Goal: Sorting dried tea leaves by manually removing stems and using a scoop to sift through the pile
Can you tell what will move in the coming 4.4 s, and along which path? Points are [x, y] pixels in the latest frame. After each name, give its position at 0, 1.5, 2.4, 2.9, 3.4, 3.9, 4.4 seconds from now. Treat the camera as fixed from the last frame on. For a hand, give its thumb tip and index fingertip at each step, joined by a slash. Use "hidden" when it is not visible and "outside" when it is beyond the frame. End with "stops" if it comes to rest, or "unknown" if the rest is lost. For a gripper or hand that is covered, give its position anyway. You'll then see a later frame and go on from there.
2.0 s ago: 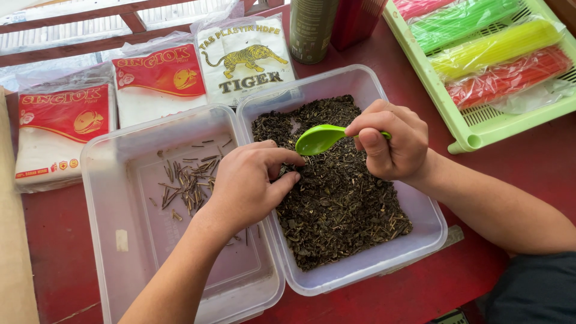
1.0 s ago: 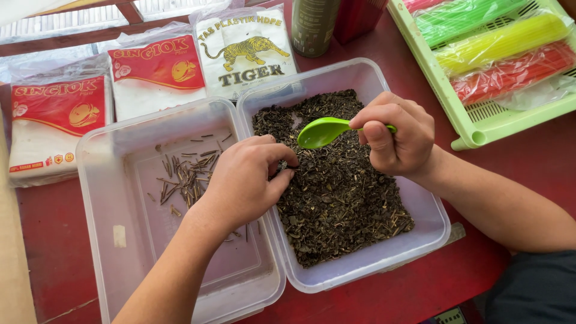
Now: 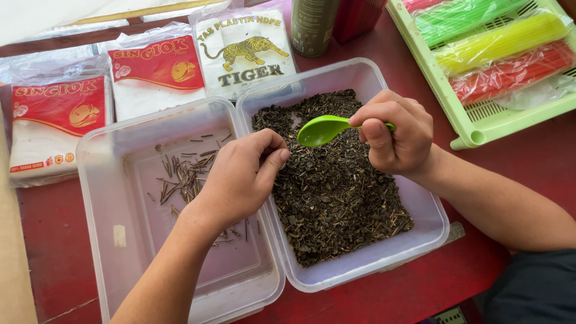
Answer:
green plastic spoon: [332, 127] [332, 144] [320, 123] [315, 119] [306, 123] [331, 93] [313, 117]
left hand: [286, 149]/[284, 156] [282, 142]/[282, 156] [281, 148]/[283, 153] [267, 141]/[277, 144] [273, 138]/[277, 150] [275, 139]/[278, 152] [280, 138]/[281, 152]
right hand: [369, 122]/[353, 122] [368, 132]/[347, 136] [343, 110]/[335, 114] [339, 113]/[334, 114] [324, 120]/[311, 112] [337, 101]/[334, 92] [330, 125]/[318, 116]

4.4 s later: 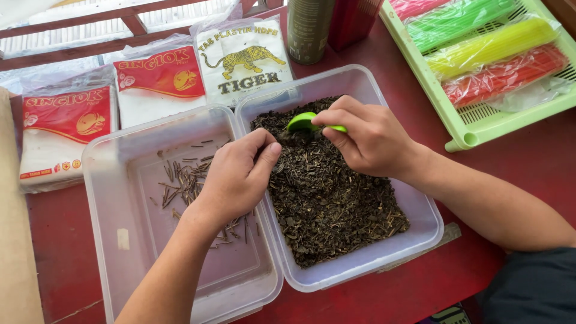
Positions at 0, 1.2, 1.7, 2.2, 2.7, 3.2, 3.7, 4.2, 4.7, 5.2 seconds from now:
green plastic spoon: [308, 121] [327, 154] [345, 138] [336, 130] [338, 98] [350, 125] [351, 127] [342, 108] [346, 145] [336, 133]
left hand: [277, 142]/[278, 155] [272, 141]/[274, 149] [273, 144]/[272, 151] [274, 153]/[275, 152] [270, 152]/[271, 152] [268, 147]/[269, 149] [267, 144]/[268, 144] [268, 146]/[269, 145] [268, 146]/[270, 147] [262, 142]/[267, 143]
right hand: [324, 129]/[313, 121] [350, 166]/[333, 161] [362, 158]/[349, 140] [334, 123]/[340, 127] [346, 96]/[347, 96] [342, 125]/[355, 125] [338, 103]/[346, 127] [338, 118]/[350, 114] [340, 155]/[363, 157] [324, 102]/[332, 124]

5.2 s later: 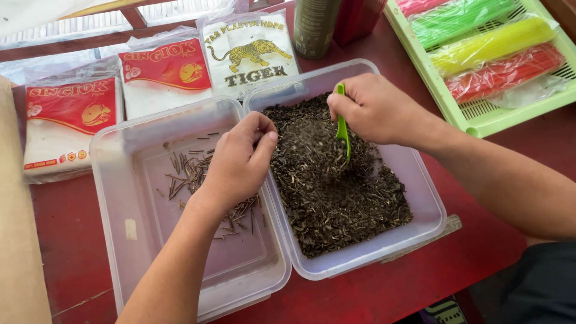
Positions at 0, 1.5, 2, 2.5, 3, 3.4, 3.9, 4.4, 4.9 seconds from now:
green plastic spoon: [342, 126] [356, 122] [344, 132] [341, 131] [341, 127] [342, 120] [344, 123] [346, 110] [349, 109]
left hand: [270, 134]/[274, 135] [277, 140]/[281, 140] [278, 145]/[280, 157] [258, 152]/[255, 166] [235, 167]/[233, 166] [291, 156]/[294, 150] [300, 159]/[302, 153] [300, 160]/[303, 158] [297, 157]/[302, 152]
right hand: [331, 96]/[338, 117] [381, 109]/[366, 110] [366, 132]/[349, 128] [368, 132]/[352, 126] [370, 135]/[357, 124] [372, 124]/[355, 116] [373, 128]/[356, 120] [376, 120]/[363, 109] [384, 121]/[369, 112]

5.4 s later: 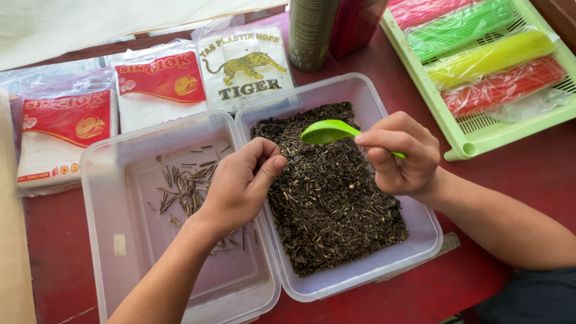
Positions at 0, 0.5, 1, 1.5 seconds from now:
green plastic spoon: [337, 132] [339, 145] [317, 148] [325, 152]
left hand: [283, 155]/[279, 165] [280, 154]/[283, 163] [277, 167]/[281, 158] [280, 176]/[280, 161]
right hand: [373, 151]/[359, 137] [377, 153]/[361, 145] [352, 157]/[337, 147] [363, 153]/[349, 148]

